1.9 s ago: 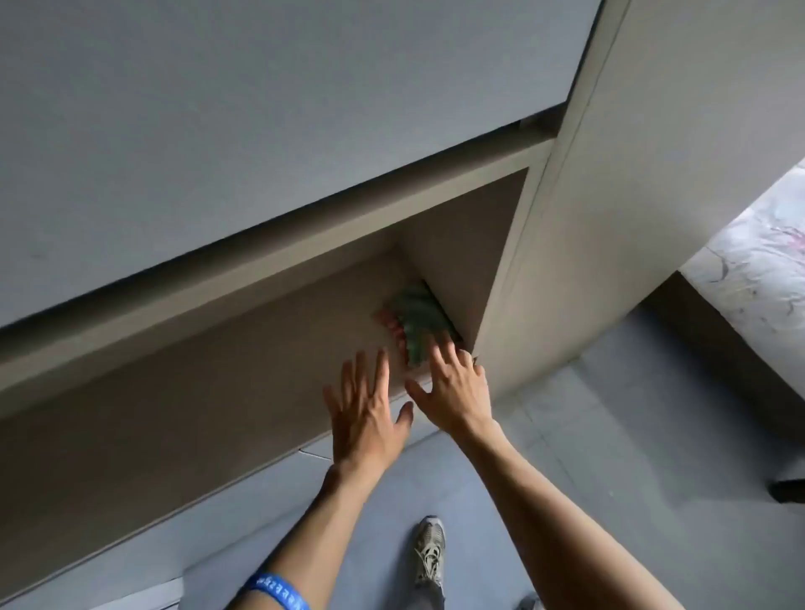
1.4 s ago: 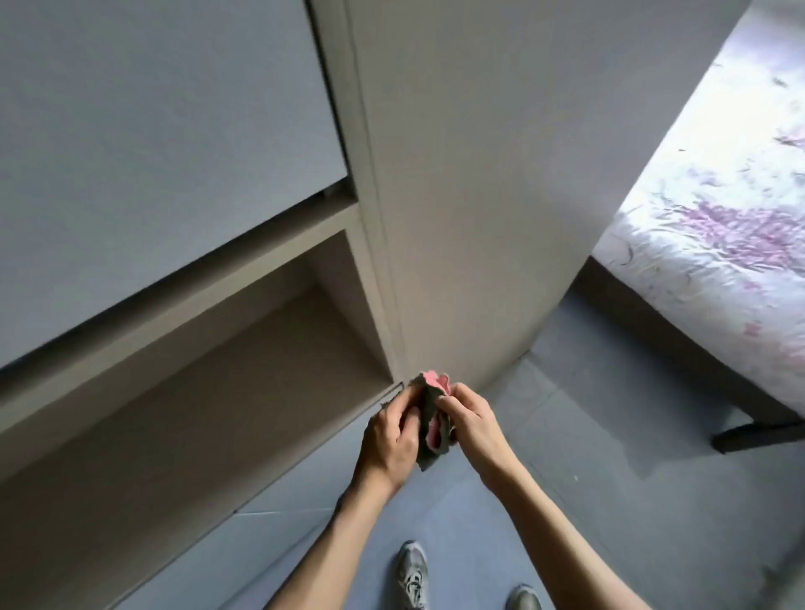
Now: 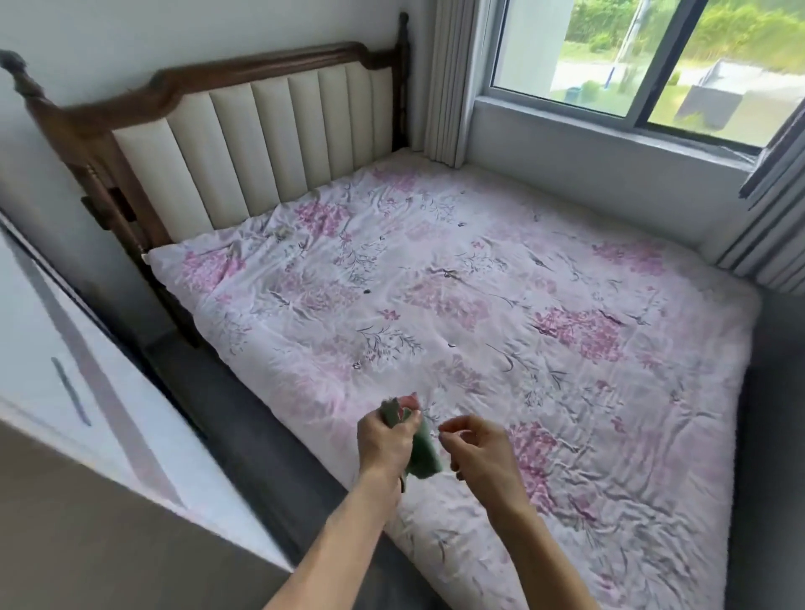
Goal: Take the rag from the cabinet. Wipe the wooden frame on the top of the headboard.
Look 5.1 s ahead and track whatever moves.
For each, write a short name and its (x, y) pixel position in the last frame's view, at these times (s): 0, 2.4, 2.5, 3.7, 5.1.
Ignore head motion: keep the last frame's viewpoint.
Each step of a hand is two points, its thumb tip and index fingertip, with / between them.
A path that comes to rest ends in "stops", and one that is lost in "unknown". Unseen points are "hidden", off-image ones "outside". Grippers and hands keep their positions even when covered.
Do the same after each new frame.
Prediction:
green and pink rag: (413, 435) (87, 82) (53, 61) (14, 68) (41, 115)
left hand: (420, 414)/(415, 416) (69, 111)/(73, 107) (57, 117)/(58, 110) (14, 105)/(19, 98) (37, 122)/(23, 109)
right hand: (441, 438)/(436, 438) (88, 76)/(76, 61) (48, 53)/(37, 51) outside (45, 124)/(29, 107)

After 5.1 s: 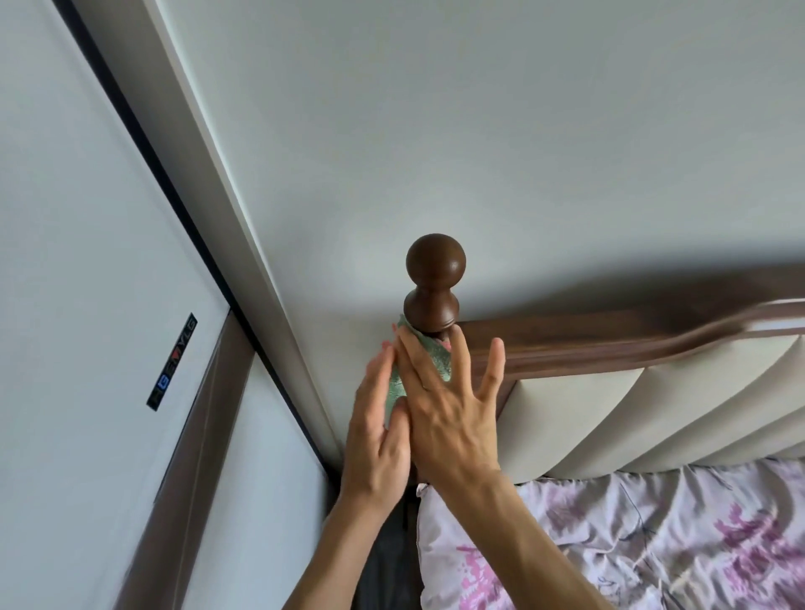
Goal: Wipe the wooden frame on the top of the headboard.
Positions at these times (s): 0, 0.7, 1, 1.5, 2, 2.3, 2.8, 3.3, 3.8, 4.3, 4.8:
green and pink rag: (419, 361) (449, 359) (496, 352) (524, 329) (530, 339) (534, 336) (519, 341) (595, 341) (642, 328) (710, 300) (773, 286)
left hand: (401, 395)/(394, 349) (452, 410)/(457, 370) (486, 420)/(487, 357) (481, 398)/(495, 349) (478, 398)/(495, 336) (470, 401)/(497, 343) (474, 397)/(493, 339) (517, 364)/(521, 332) (586, 322)/(598, 297) (619, 330)/(613, 311) (711, 322)/(677, 278)
right hand: (415, 391)/(406, 340) (456, 365)/(472, 331) (514, 327)/(530, 318) (502, 349)/(515, 324) (531, 349)/(526, 324) (515, 349)/(524, 315) (507, 358)/(504, 322) (590, 346)/(596, 313) (626, 345)/(639, 319) (688, 314)/(707, 285) (752, 281)/(761, 256)

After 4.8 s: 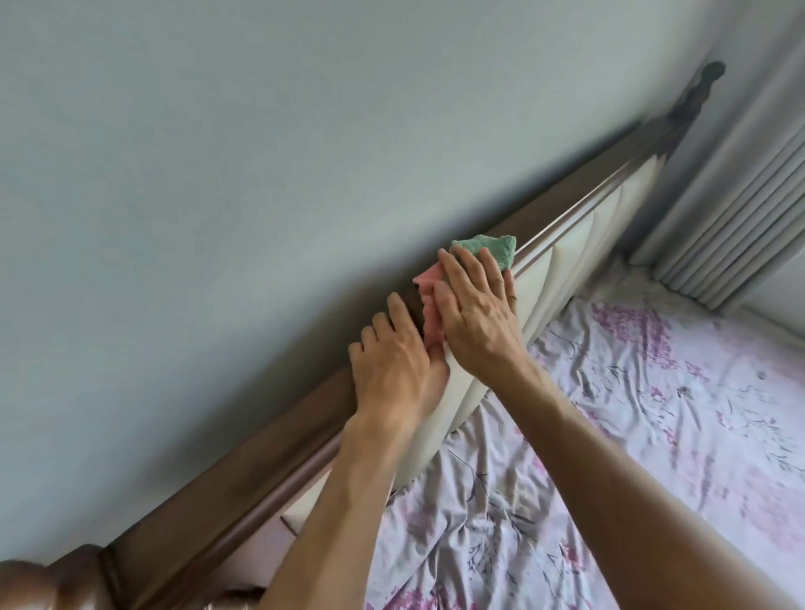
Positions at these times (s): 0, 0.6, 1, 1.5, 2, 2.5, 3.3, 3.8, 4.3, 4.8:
green and pink rag: (462, 277) (463, 278) (471, 265) (467, 281) (475, 269) (526, 233) (561, 203) (585, 177) (611, 167) (624, 157)
left hand: (434, 334)/(390, 296) (437, 331)/(391, 308) (437, 316)/(392, 295) (429, 316)/(400, 308) (433, 301)/(403, 309) (498, 249)/(483, 223) (517, 217)/(494, 240) (583, 196)/(561, 185) (605, 207)/(578, 168) (618, 172)/(605, 156)
right hand: (445, 282)/(443, 248) (452, 290)/(446, 256) (454, 285)/(454, 255) (460, 300)/(448, 270) (477, 284)/(458, 260) (530, 235)/(511, 218) (565, 208)/(546, 194) (582, 188)/(566, 174) (610, 170)/(602, 155) (624, 159)/(611, 148)

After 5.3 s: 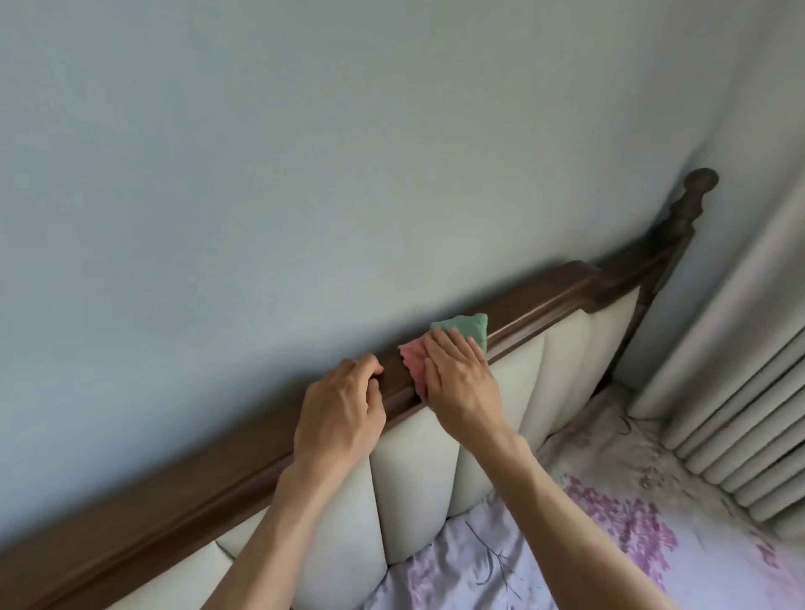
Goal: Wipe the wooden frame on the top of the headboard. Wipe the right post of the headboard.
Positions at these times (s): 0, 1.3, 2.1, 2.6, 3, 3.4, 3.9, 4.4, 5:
green and pink rag: (443, 348) (548, 279) (587, 270) (616, 266) (623, 260) (640, 254) (657, 246) (649, 248) (763, 141)
left hand: (371, 381)/(378, 374) (526, 306)/(525, 275) (571, 285)/(561, 265) (608, 273)/(598, 263) (619, 277)/(608, 277) (639, 269)/(633, 266) (633, 267)/(628, 270) (632, 265)/(632, 265) (665, 253)/(663, 234)
right hand: (427, 358)/(426, 336) (528, 292)/(527, 275) (582, 263)/(575, 253) (613, 268)/(602, 262) (620, 266)/(613, 255) (635, 261)/(626, 247) (652, 245)/(651, 232) (640, 252)/(635, 242) (751, 148)/(739, 142)

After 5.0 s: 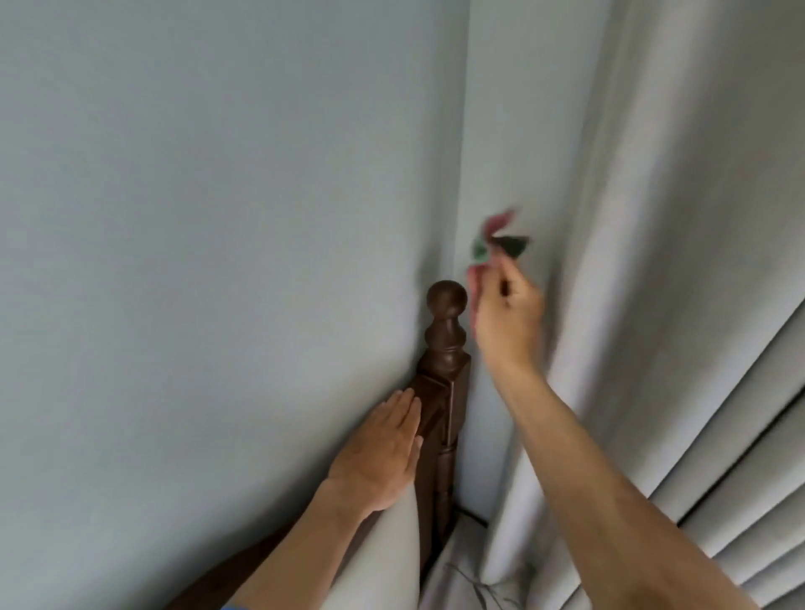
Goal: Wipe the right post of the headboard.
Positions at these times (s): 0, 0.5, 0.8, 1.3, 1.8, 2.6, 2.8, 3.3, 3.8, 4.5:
green and pink rag: (494, 252) (436, 297) (438, 295) (447, 311) (451, 315) (455, 362) (466, 376) (461, 424) (469, 412) (457, 417)
left hand: (421, 430)/(419, 387) (438, 446)/(425, 386) (437, 445)/(424, 385) (437, 443)/(426, 386) (436, 444)/(425, 386) stops
right hand: (483, 262)/(463, 254) (417, 310)/(447, 287) (414, 304)/(440, 287) (423, 325)/(450, 320) (420, 327)/(423, 330) (427, 366)/(430, 366) (435, 377)/(450, 382) (454, 404)/(433, 405) (491, 404)/(464, 391) (448, 419)/(455, 405)

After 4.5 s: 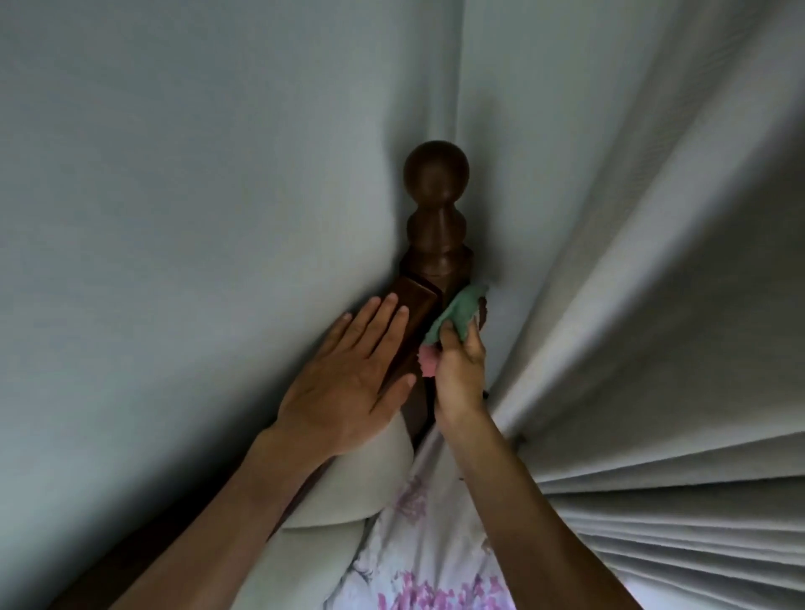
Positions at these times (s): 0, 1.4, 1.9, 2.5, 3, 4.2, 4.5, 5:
green and pink rag: (453, 323) (450, 360) (448, 366) (445, 381) (444, 394) (452, 344) (448, 381) (448, 388)
left hand: (410, 370)/(401, 302) (451, 466)/(438, 422) (455, 545)/(441, 491) (449, 512)/(444, 460) (448, 514)/(445, 459) (433, 449)/(424, 418) stops
right hand: (441, 327)/(453, 307) (446, 369)/(443, 350) (442, 378)/(447, 349) (434, 393)/(437, 375) (437, 413)/(442, 390) (441, 360)/(437, 357) (441, 399)/(441, 392) (442, 401)/(440, 395)

